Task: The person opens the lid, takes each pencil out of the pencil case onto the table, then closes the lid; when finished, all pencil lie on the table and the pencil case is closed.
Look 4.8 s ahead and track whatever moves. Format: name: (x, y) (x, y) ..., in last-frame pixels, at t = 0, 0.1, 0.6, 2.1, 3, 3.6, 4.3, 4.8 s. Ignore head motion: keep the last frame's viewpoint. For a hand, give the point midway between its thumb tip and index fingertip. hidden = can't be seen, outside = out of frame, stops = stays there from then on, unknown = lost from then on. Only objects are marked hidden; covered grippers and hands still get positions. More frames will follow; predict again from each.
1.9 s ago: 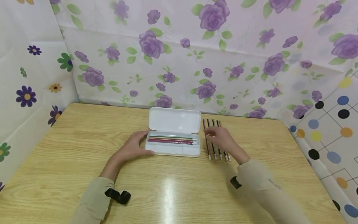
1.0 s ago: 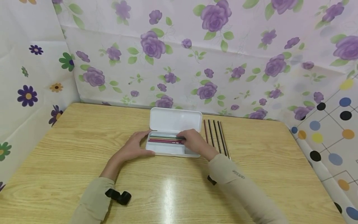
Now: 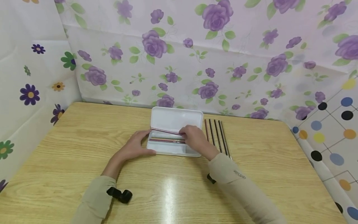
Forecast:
red pencil: (173, 133) (174, 131) (191, 122) (234, 142) stops
right hand: (179, 134) (180, 133) (195, 131) (229, 143) (229, 136) (200, 135) (182, 139) (182, 139)

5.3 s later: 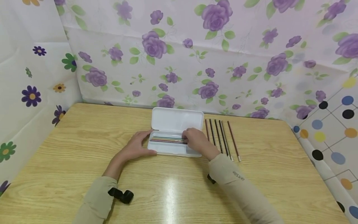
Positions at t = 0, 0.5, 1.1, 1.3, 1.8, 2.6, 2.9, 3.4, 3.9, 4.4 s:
teal pencil: (175, 139) (177, 135) (192, 120) (200, 119) (218, 126) (241, 141) stops
right hand: (182, 139) (182, 137) (193, 128) (201, 127) (216, 130) (236, 143) (235, 143) (233, 137) (207, 135) (186, 138)

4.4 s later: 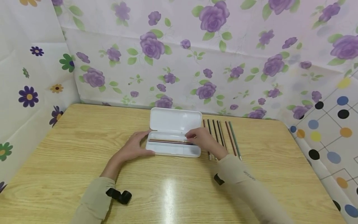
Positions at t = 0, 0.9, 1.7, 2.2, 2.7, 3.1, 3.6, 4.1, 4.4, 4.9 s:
yellow pencil: (173, 140) (173, 141) (184, 123) (208, 118) (231, 128) (240, 136) (240, 140) stops
right hand: (184, 138) (180, 140) (186, 130) (207, 127) (228, 131) (237, 140) (237, 145) (237, 144) (235, 137) (210, 134)

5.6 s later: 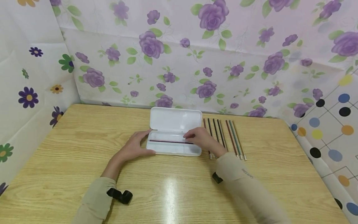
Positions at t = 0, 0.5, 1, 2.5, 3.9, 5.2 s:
red pencil: (173, 142) (173, 142) (173, 142) (208, 124) (243, 139) (243, 140)
right hand: (183, 139) (178, 141) (178, 142) (208, 129) (240, 142) (204, 135)

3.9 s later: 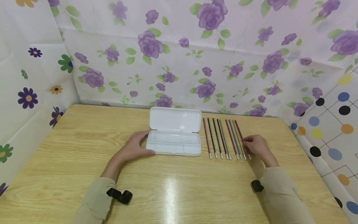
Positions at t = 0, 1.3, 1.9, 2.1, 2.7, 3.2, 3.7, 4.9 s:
teal pencil: (172, 142) (172, 142) (172, 142) (172, 142) (172, 143) (173, 143) (175, 131) (243, 129)
right hand: (240, 141) (203, 135) (181, 141) (179, 142) (179, 143) (180, 142) (184, 133) (241, 133)

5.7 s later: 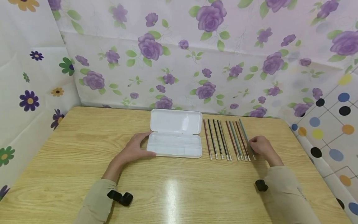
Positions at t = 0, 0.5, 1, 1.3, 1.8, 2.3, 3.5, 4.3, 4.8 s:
white pencil case lid: (176, 122) (176, 122) (176, 122) (176, 122) (176, 121) (176, 124) (173, 140) stops
right hand: (245, 142) (244, 142) (235, 128) (213, 120) (197, 112) (196, 118) (186, 146) (186, 150) (186, 151)

